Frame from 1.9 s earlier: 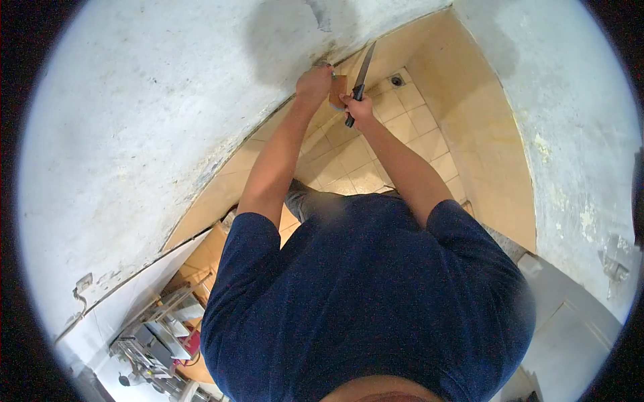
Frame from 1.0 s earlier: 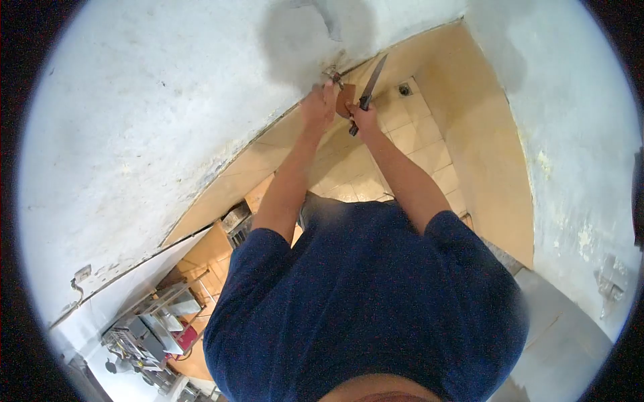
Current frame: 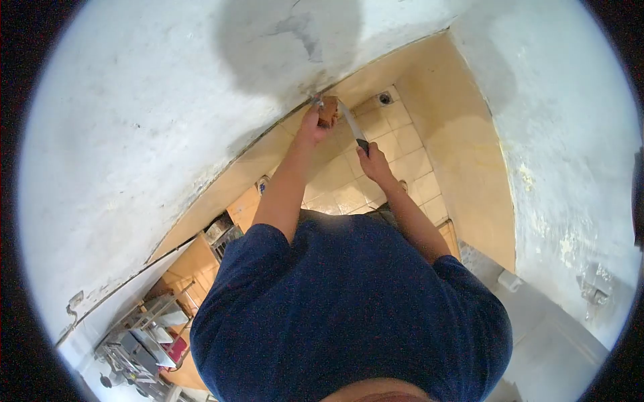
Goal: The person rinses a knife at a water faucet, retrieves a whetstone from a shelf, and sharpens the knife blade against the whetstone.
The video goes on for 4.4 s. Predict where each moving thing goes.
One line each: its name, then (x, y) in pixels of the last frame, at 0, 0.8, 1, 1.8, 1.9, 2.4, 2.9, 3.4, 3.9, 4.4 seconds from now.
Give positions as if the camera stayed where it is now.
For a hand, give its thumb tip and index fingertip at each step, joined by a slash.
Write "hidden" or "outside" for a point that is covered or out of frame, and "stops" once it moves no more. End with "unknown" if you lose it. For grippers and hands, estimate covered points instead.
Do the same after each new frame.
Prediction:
black-handled kitchen knife: (357, 134) (345, 140) (362, 132) (356, 139) (347, 139) (374, 157) (366, 154) (366, 137) (378, 143) (371, 155)
orange and gray whetstone: (327, 112) (329, 122) (327, 121) (330, 119) (330, 120) (332, 141) (326, 116) (324, 121) (323, 121) (325, 131)
left hand: (320, 103)/(330, 105) (326, 109)/(332, 109) (324, 108)/(330, 109) (325, 105)/(331, 107) (325, 105)/(331, 106) (323, 128)/(337, 128) (314, 104)/(325, 104) (316, 98)/(326, 108) (315, 97)/(325, 110) (315, 111)/(329, 116)
right hand: (358, 148)/(368, 150) (353, 142)/(350, 152) (360, 138)/(363, 132) (358, 146)/(360, 135) (354, 158)/(355, 144) (373, 163)/(372, 165) (362, 158)/(364, 162) (356, 148)/(363, 149) (369, 152)/(376, 153) (371, 155)/(369, 162)

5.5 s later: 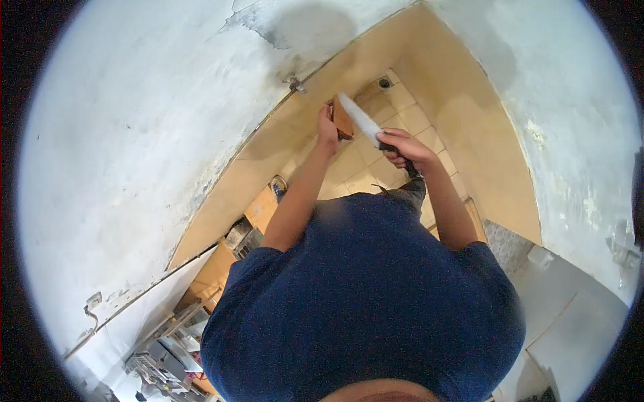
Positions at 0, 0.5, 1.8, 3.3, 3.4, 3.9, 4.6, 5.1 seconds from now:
black-handled kitchen knife: (375, 136) (374, 118) (366, 127) (429, 117) (436, 111) (383, 147) (382, 208) (416, 189)
orange and gray whetstone: (342, 120) (348, 119) (349, 125) (387, 88) (395, 92) (350, 115) (362, 143) (376, 156)
left hand: (324, 103)/(340, 100) (330, 109)/(343, 107) (329, 110)/(348, 111) (365, 74)/(383, 74) (372, 75)/(392, 74) (327, 94)/(353, 93) (350, 129)/(362, 121) (362, 140)/(374, 129)
right hand: (379, 136)/(384, 144) (379, 128)/(380, 120) (373, 142)/(370, 125) (437, 122)/(431, 121) (444, 118)/(438, 122) (386, 145)/(389, 158) (391, 222)/(388, 219) (413, 203)/(413, 206)

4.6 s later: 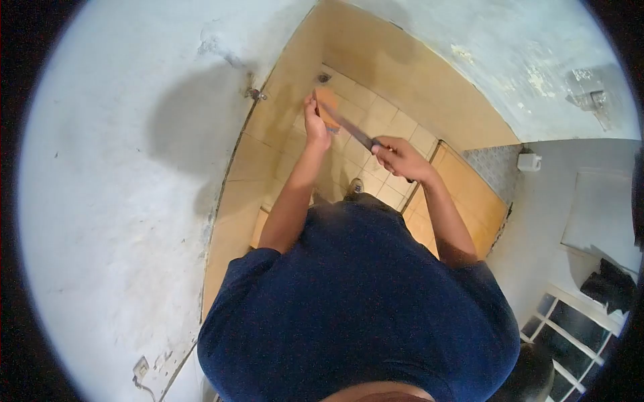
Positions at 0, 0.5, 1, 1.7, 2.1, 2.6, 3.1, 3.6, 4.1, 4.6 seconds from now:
black-handled kitchen knife: (363, 139) (382, 120) (370, 147) (360, 119) (388, 145) (380, 131) (360, 147) (397, 130) (381, 132) (370, 125)
orange and gray whetstone: (327, 110) (341, 113) (323, 108) (337, 117) (324, 107) (336, 119) (316, 118) (322, 100) (323, 105) (322, 116)
left hand: (313, 102)/(320, 94) (326, 104)/(331, 95) (308, 102)/(312, 92) (319, 107)/(325, 97) (312, 103)/(319, 91) (322, 111)/(328, 98) (299, 108)/(302, 101) (336, 109)/(293, 85) (307, 95)/(316, 86) (311, 109)/(336, 108)
right hand: (375, 144)/(372, 147) (385, 131)/(387, 135) (377, 158)/(377, 164) (367, 131)/(374, 127) (391, 155)/(385, 166) (383, 134)/(387, 147) (371, 158)/(372, 155) (399, 136)/(390, 141) (383, 142)/(379, 148) (376, 131)/(379, 147)

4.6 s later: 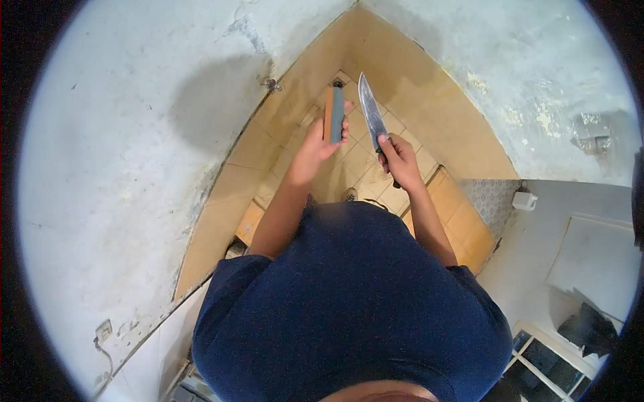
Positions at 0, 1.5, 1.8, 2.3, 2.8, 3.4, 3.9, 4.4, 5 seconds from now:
black-handled kitchen knife: (377, 131) (394, 135) (385, 139) (348, 128) (362, 125) (359, 144) (364, 123) (349, 144) (348, 137)
orange and gray whetstone: (333, 115) (331, 126) (328, 132) (327, 127) (325, 118) (328, 103) (321, 100) (314, 98) (308, 94)
left hand: (323, 106)/(347, 109) (319, 108)/(344, 111) (321, 114)/(334, 119) (316, 113)/(330, 110) (310, 103)/(322, 99) (314, 85)/(325, 83) (302, 85)/(320, 81) (296, 86)/(311, 81) (292, 81)/(307, 75)
right hand: (382, 137)/(382, 154) (398, 133)/(399, 152) (392, 141)/(388, 154) (357, 145)/(354, 129) (360, 131)/(358, 117) (370, 148)/(364, 138) (377, 127)/(376, 145) (352, 149)/(357, 152) (352, 151)/(353, 150)

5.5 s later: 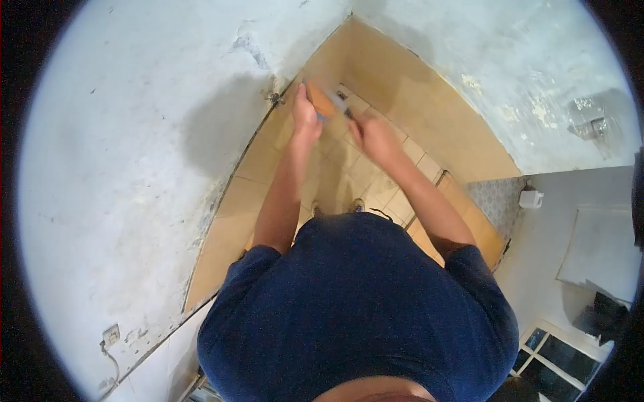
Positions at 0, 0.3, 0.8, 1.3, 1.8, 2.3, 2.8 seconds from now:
black-handled kitchen knife: (347, 113) (354, 121) (351, 153) (367, 143) (365, 172) (367, 181) (360, 139)
orange and gray whetstone: (319, 100) (313, 95) (309, 101) (328, 160) (323, 153) (312, 144) (321, 145)
left hand: (300, 86)/(314, 81) (294, 85)/(313, 78) (289, 94)/(306, 89) (313, 148)/(327, 144) (305, 140)/(321, 136) (296, 135)/(310, 130) (301, 137)/(315, 132)
right hand: (350, 123)/(356, 116) (372, 118)/(357, 134) (368, 163)/(370, 174) (375, 157)/(373, 142) (376, 172)/(372, 182) (372, 184)/(370, 184) (369, 155)/(365, 142)

